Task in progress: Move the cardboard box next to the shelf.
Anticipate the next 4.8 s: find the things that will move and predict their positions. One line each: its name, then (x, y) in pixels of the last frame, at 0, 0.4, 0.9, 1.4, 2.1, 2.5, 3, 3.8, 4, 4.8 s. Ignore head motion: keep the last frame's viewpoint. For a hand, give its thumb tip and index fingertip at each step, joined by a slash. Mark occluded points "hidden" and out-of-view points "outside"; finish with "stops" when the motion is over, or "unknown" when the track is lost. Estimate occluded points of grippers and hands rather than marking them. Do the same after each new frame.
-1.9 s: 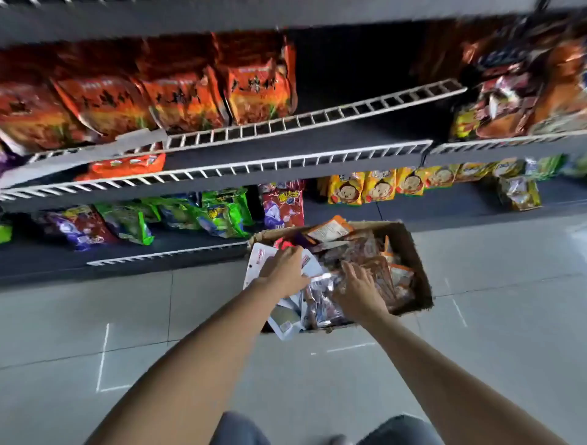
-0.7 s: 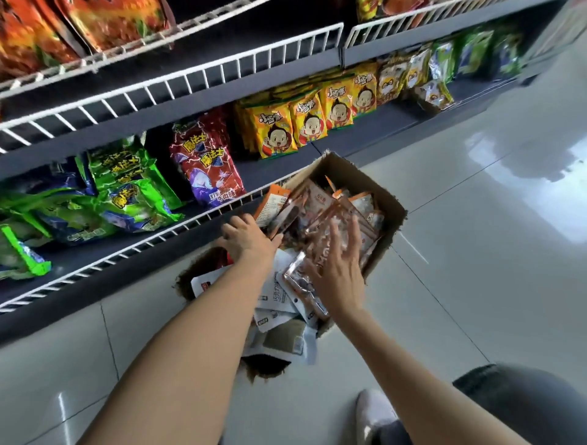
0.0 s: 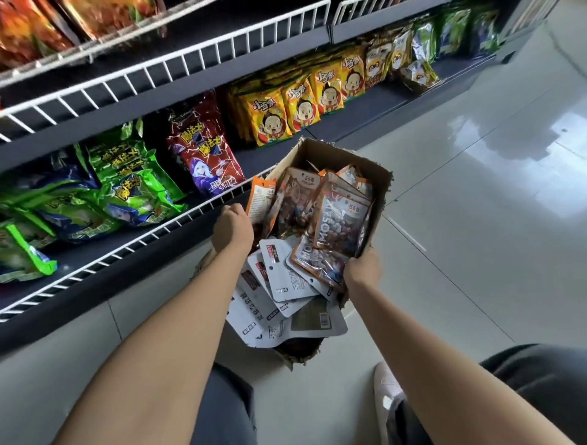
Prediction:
cardboard box of snacks: (298, 252) (315, 256) (295, 331) outside hidden hidden hidden hidden hidden hidden
left hand: (235, 203)/(235, 216) (245, 210)/(242, 214) (184, 327)/(190, 339) unknown
right hand: (356, 263)/(358, 255) (360, 267)/(363, 269) (359, 288)/(358, 286) outside/(53, 295) unknown

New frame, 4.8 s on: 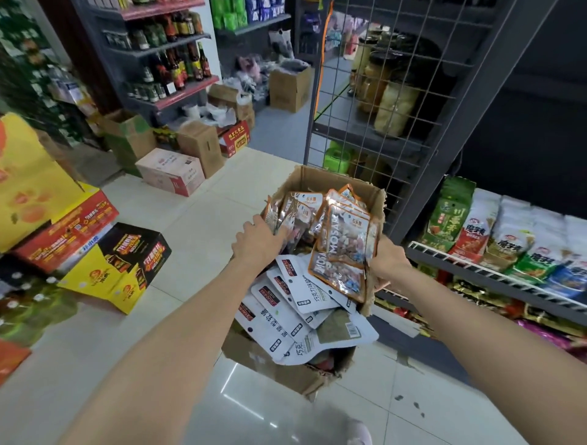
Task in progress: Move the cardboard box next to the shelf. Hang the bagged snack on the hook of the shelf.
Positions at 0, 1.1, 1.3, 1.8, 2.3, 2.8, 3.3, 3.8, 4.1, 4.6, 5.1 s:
orange-edged stone candy bag: hidden hidden hidden (358, 241) (501, 167) outside outside outside outside outside outside
orange-edged stone candy bag: (347, 234) (331, 246) (321, 244) (288, 239) (370, 178) (554, 75) outside outside outside outside outside
left hand: (284, 222)/(257, 222) (354, 233)/(340, 217) (346, 225)/(340, 221) (327, 224)/(322, 218) (446, 136)/(436, 143) outside outside outside outside outside outside
right hand: (364, 256)/(376, 242) (378, 232)/(370, 212) (373, 224)/(368, 213) (364, 220)/(365, 220) (493, 129)/(502, 129) outside outside outside outside outside outside

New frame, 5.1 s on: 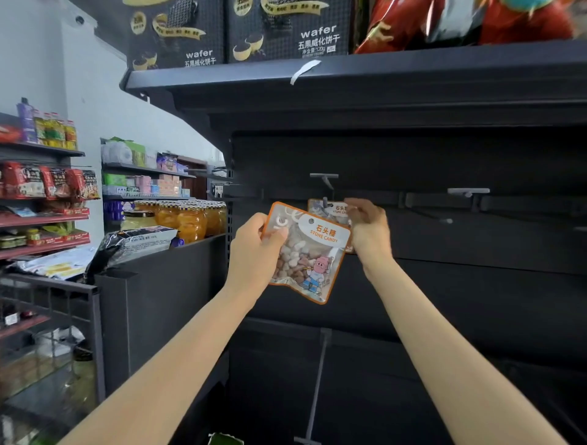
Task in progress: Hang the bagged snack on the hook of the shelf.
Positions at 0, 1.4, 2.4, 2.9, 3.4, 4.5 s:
orange-edged stone candy bag: (307, 253) (331, 226) (302, 236) stops
orange-edged stone candy bag: hidden hidden hidden outside outside (97, 436)
left hand: (280, 224)/(278, 232) (326, 226)/(324, 199) (7, 426)/(23, 424) outside outside (83, 383)/(71, 397)
right hand: (352, 209)/(341, 203) (348, 233)/(348, 201) (74, 384)/(44, 392) outside outside (102, 362)/(110, 371)

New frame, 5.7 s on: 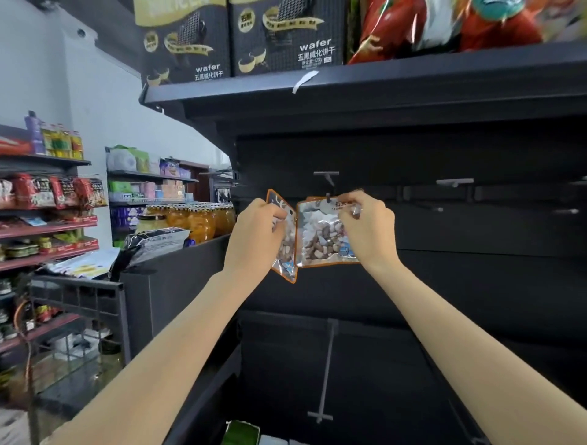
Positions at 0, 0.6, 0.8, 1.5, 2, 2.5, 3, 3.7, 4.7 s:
orange-edged stone candy bag: (327, 233) (333, 221) (334, 216) hidden hidden hidden hidden hidden hidden
orange-edged stone candy bag: (284, 237) (294, 241) (303, 243) (328, 233) (333, 224) stops
left hand: (279, 217)/(283, 209) (283, 218)/(287, 212) (289, 220)/(297, 214) (311, 208)/(310, 190) (318, 227)/(320, 199) (329, 225)/(324, 202) (304, 238)/(310, 230) outside outside
right hand: (349, 205)/(339, 194) (335, 229)/(338, 202) (348, 213)/(346, 203) (345, 209)/(335, 189) (346, 229)/(340, 195) (349, 229)/(346, 199) (326, 241)/(319, 235) outside outside

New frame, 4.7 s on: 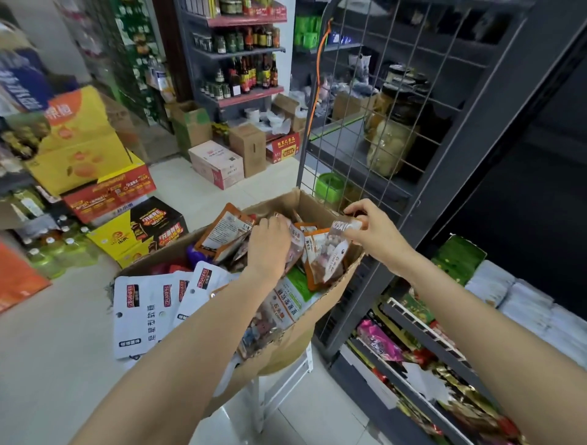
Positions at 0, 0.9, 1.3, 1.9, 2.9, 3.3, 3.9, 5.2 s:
orange-edged stone candy bag: (330, 251) (488, 191) outside hidden outside hidden hidden hidden
orange-edged stone candy bag: (288, 243) (438, 155) outside outside outside outside outside outside
left hand: (280, 236)/(280, 211) (474, 117)/(491, 71) outside unknown
right hand: (337, 230)/(343, 212) (488, 126)/(485, 132) outside unknown

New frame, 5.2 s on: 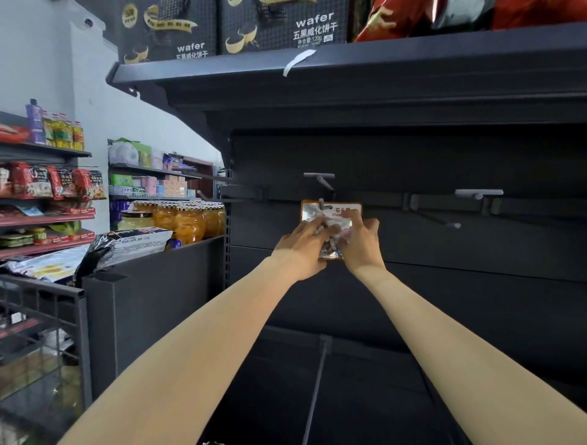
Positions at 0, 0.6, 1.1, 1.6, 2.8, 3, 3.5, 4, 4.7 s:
orange-edged stone candy bag: hidden hidden outside outside (97, 390) (182, 395) (327, 317) (318, 252) (321, 246)
orange-edged stone candy bag: hidden hidden hidden outside (86, 421) (173, 384) (301, 323) (247, 275) (256, 275)
left hand: (321, 259)/(336, 223) (282, 255)/(285, 241) outside outside (96, 372)/(79, 384) (186, 331)/(184, 339) (290, 274)/(299, 278) (247, 221)/(251, 217) (253, 221)/(265, 225)
right hand: (346, 238)/(342, 214) (299, 256)/(289, 243) outside outside (145, 352)/(146, 373) (226, 319)/(226, 372) (308, 272)/(298, 293) (338, 214)/(348, 223) (345, 210)/(370, 198)

